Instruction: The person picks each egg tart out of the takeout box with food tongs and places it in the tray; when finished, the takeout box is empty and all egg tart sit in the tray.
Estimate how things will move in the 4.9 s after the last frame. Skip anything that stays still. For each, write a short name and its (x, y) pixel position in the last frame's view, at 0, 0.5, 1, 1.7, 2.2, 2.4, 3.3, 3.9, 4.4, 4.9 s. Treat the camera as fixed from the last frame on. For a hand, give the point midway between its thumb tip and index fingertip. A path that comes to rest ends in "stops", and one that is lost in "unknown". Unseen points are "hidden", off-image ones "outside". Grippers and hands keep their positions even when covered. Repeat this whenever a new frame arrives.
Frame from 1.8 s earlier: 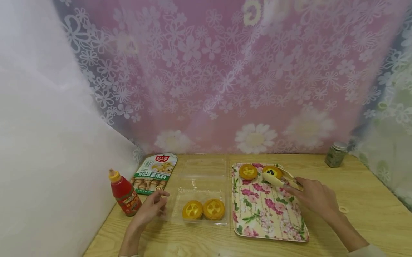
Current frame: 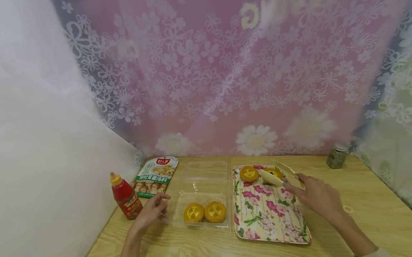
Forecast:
cream-tipped food tongs: (291, 181) (273, 181) (258, 189) (236, 197) (224, 201) (222, 203) (217, 203) (215, 206) (215, 206) (219, 202)
yellow-topped egg tart: (194, 213) (194, 213) (194, 213) (194, 213) (194, 213) (194, 213) (194, 213) (194, 208) (194, 207) (196, 199)
right hand: (293, 180) (274, 180) (257, 189) (236, 196) (224, 201) (221, 203) (214, 205) (214, 210) (214, 207) (218, 203)

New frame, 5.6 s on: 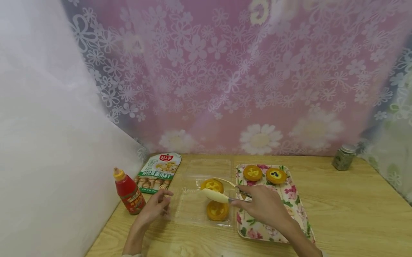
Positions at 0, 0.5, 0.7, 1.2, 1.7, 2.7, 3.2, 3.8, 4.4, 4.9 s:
cream-tipped food tongs: (235, 195) (246, 193) (253, 190) (267, 192) (275, 195) (277, 199) (278, 198) (277, 194) (263, 199) (250, 204)
yellow-topped egg tart: (212, 188) (223, 184) (230, 181) (243, 182) (253, 185) (256, 190) stops
right hand: (235, 195) (248, 192) (254, 190) (268, 192) (276, 196) (278, 199) (279, 199) (279, 194) (263, 198) (247, 204)

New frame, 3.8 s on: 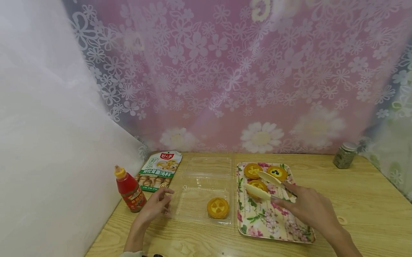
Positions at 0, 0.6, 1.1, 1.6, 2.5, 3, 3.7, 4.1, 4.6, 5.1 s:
cream-tipped food tongs: (278, 192) (264, 197) (251, 202) (242, 203) (236, 198) (235, 200) (234, 201) (233, 203) (234, 202) (236, 197)
yellow-topped egg tart: (218, 208) (218, 208) (218, 208) (218, 208) (214, 203) (214, 203) (214, 203) (214, 203) (214, 201) (215, 193)
right hand: (280, 192) (264, 196) (248, 203) (238, 204) (235, 199) (234, 202) (233, 204) (231, 205) (232, 204) (235, 197)

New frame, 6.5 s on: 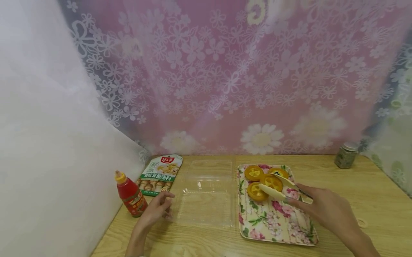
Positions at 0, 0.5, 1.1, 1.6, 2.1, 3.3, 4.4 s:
cream-tipped food tongs: (293, 194) (304, 199) (306, 201) (306, 203) (307, 204) (350, 191) (361, 205)
yellow-topped egg tart: (271, 184) (281, 190) (283, 192) (283, 194) stops
right hand: (294, 193) (304, 198) (307, 200) (307, 203) (310, 204) (355, 190) (360, 204)

